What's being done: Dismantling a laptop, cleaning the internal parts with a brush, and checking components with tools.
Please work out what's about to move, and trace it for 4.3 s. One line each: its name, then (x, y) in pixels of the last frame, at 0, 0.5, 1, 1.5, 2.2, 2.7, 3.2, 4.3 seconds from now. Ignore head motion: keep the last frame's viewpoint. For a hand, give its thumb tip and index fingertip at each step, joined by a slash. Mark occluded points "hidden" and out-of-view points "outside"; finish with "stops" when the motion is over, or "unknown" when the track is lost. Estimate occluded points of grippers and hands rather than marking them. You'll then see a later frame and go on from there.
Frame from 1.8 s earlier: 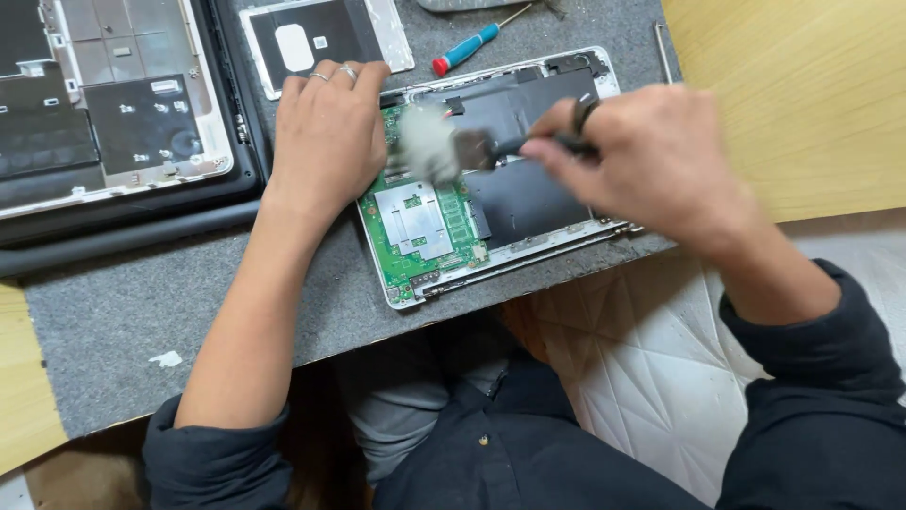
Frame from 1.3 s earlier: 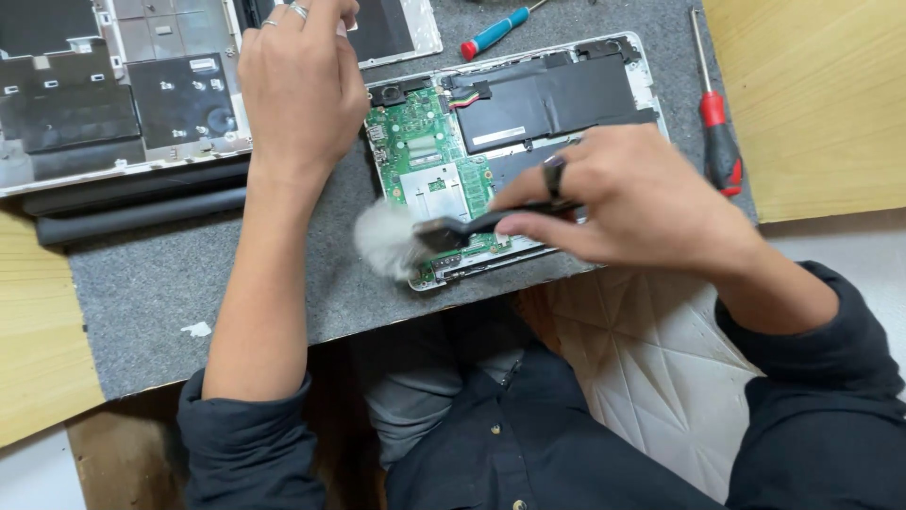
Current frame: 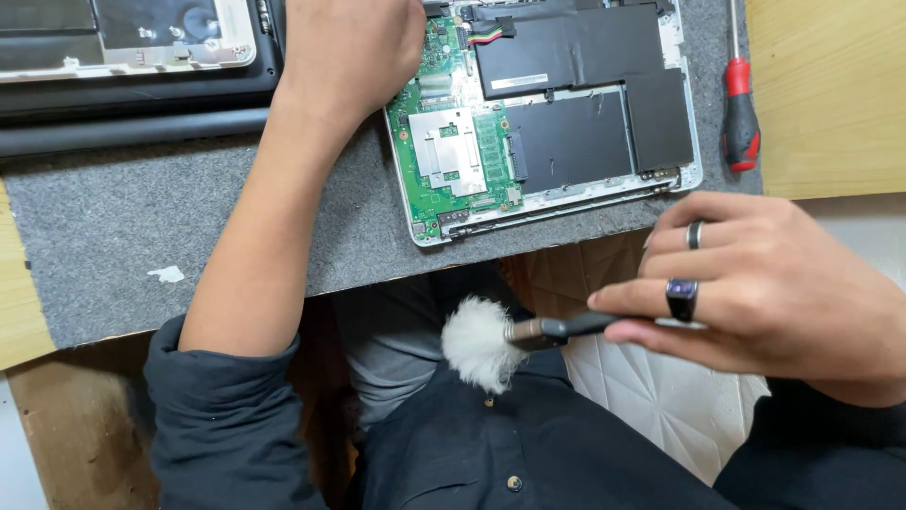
white-bristled brush with black and yellow handle: (555, 331) (639, 147) (621, 136) (679, 162) (624, 286) (580, 277) (738, 154) (694, 110)
right hand: (616, 327)/(604, 301) (683, 152)/(706, 129) (621, 155)/(660, 140) (689, 170)/(698, 176) (646, 312)/(651, 296) (591, 311)/(592, 286) (762, 141)/(774, 155) (700, 157)/(707, 135)

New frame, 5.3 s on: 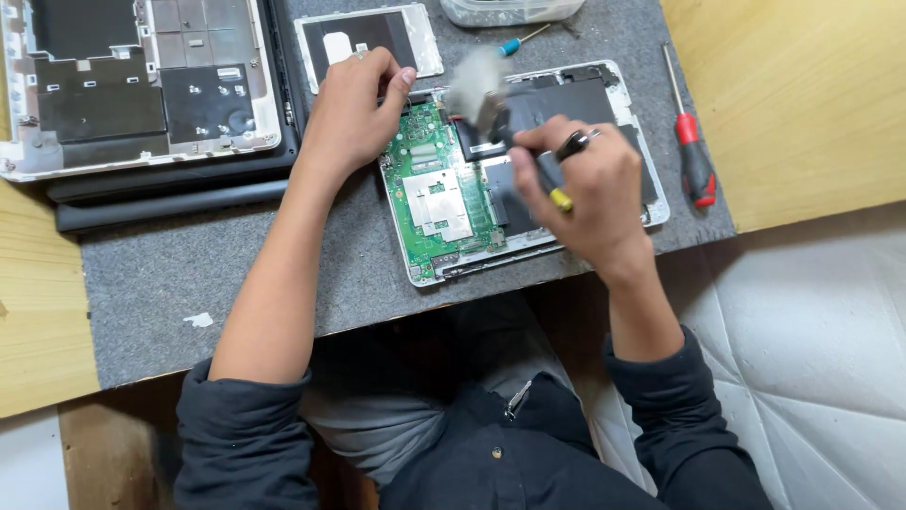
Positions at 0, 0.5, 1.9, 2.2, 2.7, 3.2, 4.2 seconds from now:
white-bristled brush with black and yellow handle: (507, 133) (546, 118) (521, 219) (556, 170) (573, 195) (573, 223) (764, 235)
left hand: (405, 73)/(391, 96) (398, 76)/(388, 98) (398, 87)/(391, 100) (397, 86)/(390, 93) (395, 89)/(390, 97) (399, 88)/(392, 92) (425, 105)/(406, 98)
right hand: (519, 152)/(520, 143) (555, 145)/(561, 140) (520, 277)/(530, 223) (567, 180)/(577, 157) (599, 194)/(600, 178) (602, 224)/(590, 212) (807, 247)/(793, 229)

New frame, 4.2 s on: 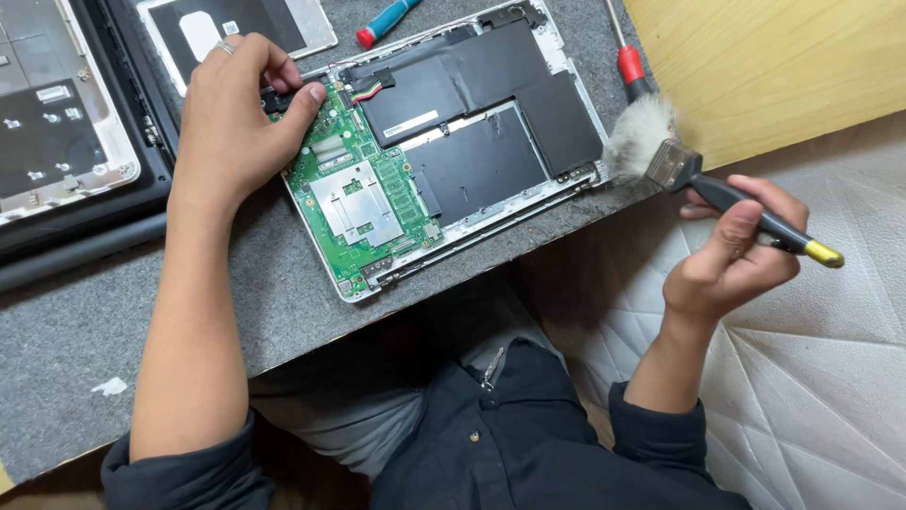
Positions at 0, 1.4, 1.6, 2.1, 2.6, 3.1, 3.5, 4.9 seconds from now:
white-bristled brush with black and yellow handle: (708, 190) (575, 226) (482, 270) (495, 233) (468, 259) (492, 229) (432, 288) outside
left hand: (313, 93)/(286, 88) (305, 93)/(290, 90) (300, 94)/(286, 92) (301, 97)/(285, 95) (300, 103)/(288, 99) (290, 103)/(286, 109) unknown
right hand: (753, 201)/(738, 178) (596, 226)/(594, 205) (523, 274)/(511, 250) (548, 241)/(525, 213) (509, 263)/(500, 238) (514, 257)/(524, 231) (468, 317)/(461, 293) (582, 34)/outside

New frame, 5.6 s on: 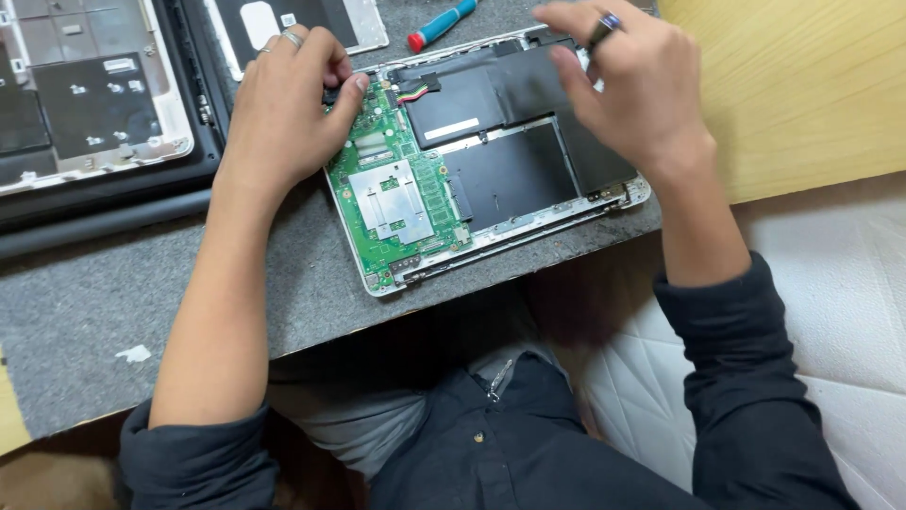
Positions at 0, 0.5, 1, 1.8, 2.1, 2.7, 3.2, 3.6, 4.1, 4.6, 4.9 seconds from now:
white-bristled brush with black and yellow handle: (622, 46) (596, 56) stops
small teal screwdriver with red cap: (450, 17) (422, 85) (395, 152) stops
left hand: (355, 82)/(336, 79) (325, 85)/(318, 82) (384, 252)/(360, 96) (383, 258)/(378, 107) (384, 260)/(374, 109) stops
right hand: (566, 49)/(546, 16) outside (403, 171)/(382, 128) (392, 173)/(383, 153) (390, 172)/(387, 150) (391, 172)/(387, 150) (399, 171)/(393, 152) (397, 172)/(393, 153) (399, 174)/(396, 157) stops

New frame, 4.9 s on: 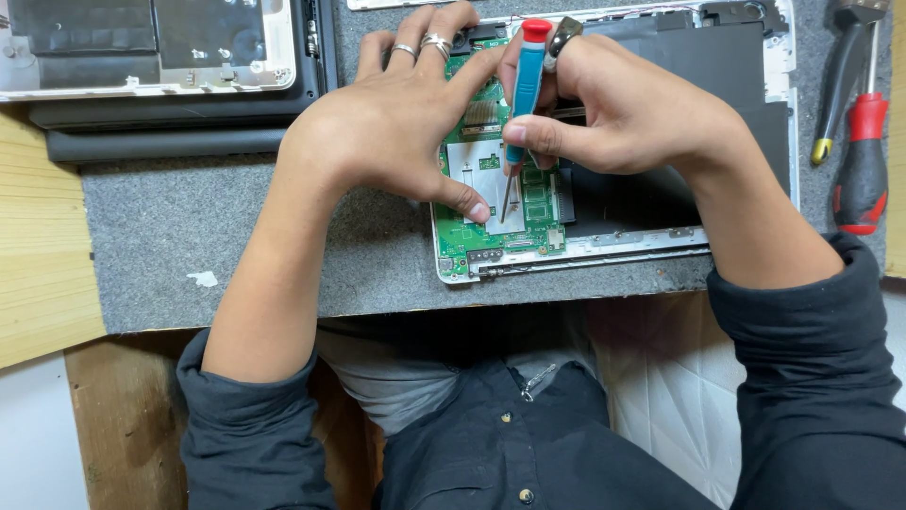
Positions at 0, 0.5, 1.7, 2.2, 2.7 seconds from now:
right hand: (518, 141)/(523, 121) (515, 144)/(519, 119) (515, 142)/(516, 119) (522, 135)/(519, 103) (518, 137)/(518, 113)

